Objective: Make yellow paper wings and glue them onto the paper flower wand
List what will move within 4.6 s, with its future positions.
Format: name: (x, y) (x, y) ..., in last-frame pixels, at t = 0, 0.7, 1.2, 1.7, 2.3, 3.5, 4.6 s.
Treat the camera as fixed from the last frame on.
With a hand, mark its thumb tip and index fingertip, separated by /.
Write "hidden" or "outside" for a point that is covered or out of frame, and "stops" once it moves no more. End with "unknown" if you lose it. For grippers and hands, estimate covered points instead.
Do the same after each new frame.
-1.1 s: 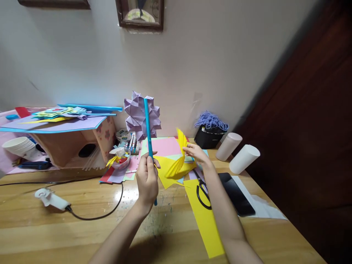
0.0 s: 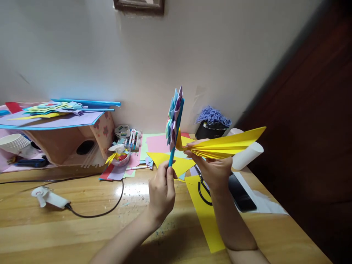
paper flower wand with blue stick: (174, 131) (178, 132) (176, 133) (174, 132) (173, 135) (173, 137) (165, 137)
pleated yellow paper wings: (187, 149) (183, 153) (174, 154) (175, 150) (174, 151) (174, 152) (171, 153)
left hand: (170, 170)/(174, 166) (171, 172)/(175, 165) (173, 173)/(180, 173) (173, 172)/(178, 169) (172, 172)/(178, 170) (173, 174)/(179, 173) (171, 178)/(178, 177)
right hand: (186, 152)/(190, 146) (187, 155)/(182, 151) (180, 155)/(176, 152) (182, 153)/(178, 151) (183, 156)/(175, 153) (180, 157)/(175, 154) (169, 165)/(161, 175)

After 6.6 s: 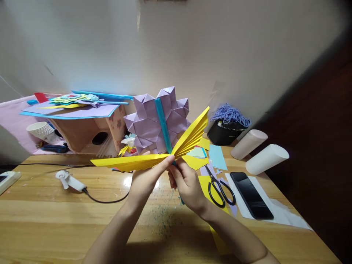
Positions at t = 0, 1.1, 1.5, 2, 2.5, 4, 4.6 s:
paper flower wand with blue stick: (164, 134) (174, 131) (173, 133) (151, 130) (157, 128) (171, 136) (170, 136)
pleated yellow paper wings: (171, 156) (180, 165) (179, 144) (155, 140) (160, 137) (171, 144) (170, 144)
left hand: (170, 157)/(166, 162) (180, 164)/(180, 156) (179, 156)/(187, 155) (160, 147)/(165, 148) (167, 149)/(171, 152) stops
right hand: (171, 165)/(173, 176) (181, 155)/(176, 163) (184, 161)/(185, 168) (162, 166)/(157, 172) (163, 163)/(161, 173) (181, 147)/(176, 144) (194, 139)/(186, 140)

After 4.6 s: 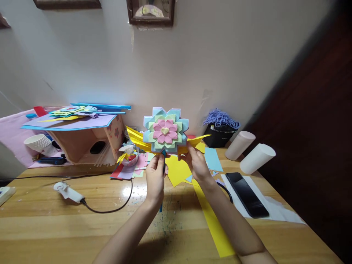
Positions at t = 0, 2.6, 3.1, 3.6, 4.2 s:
paper flower wand with blue stick: (164, 142) (193, 151) (195, 154) (177, 144) (163, 140)
pleated yellow paper wings: (165, 149) (186, 165) (187, 167) (174, 155) (162, 150)
left hand: (164, 154)/(168, 155) (183, 167)/(185, 179) (185, 168)/(187, 178) (171, 160)/(176, 165) (161, 154)/(165, 161)

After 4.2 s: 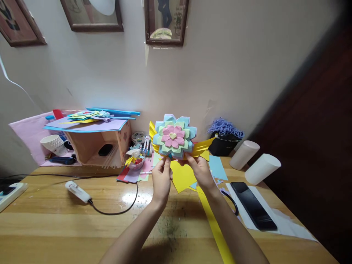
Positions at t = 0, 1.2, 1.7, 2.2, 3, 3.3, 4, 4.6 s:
paper flower wand with blue stick: (172, 144) (183, 148) (183, 149) (174, 147) (179, 146) (174, 149) (174, 148) (170, 149)
pleated yellow paper wings: (171, 154) (181, 160) (181, 159) (175, 156) (178, 156) (176, 157) stops
left hand: (170, 157)/(173, 165) (180, 162)/(181, 164) (181, 162)/(181, 162) (175, 159)/(173, 158) (177, 158)/(177, 155) (176, 160)/(175, 157) stops
right hand: (185, 153)/(180, 160) (180, 161)/(182, 157) (182, 161)/(184, 152) (176, 162)/(172, 154) (180, 161)/(177, 151) (178, 164)/(174, 154) (176, 161)/(173, 155) (175, 163)/(173, 154)

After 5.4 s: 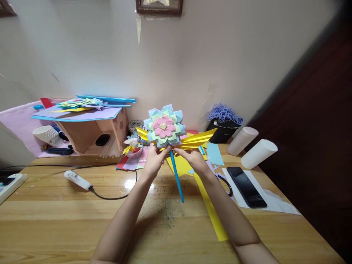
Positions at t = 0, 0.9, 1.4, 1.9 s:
paper flower wand with blue stick: (166, 136) (173, 139) (178, 143) (179, 146)
pleated yellow paper wings: (169, 145) (173, 145) (177, 150) (179, 152)
left hand: (172, 146)/(171, 143) (176, 149)/(172, 146) (178, 152)/(176, 149) (181, 155)/(178, 153)
right hand: (174, 148)/(172, 146) (192, 137)/(185, 137) (203, 134)/(199, 134) (206, 132)/(199, 130)

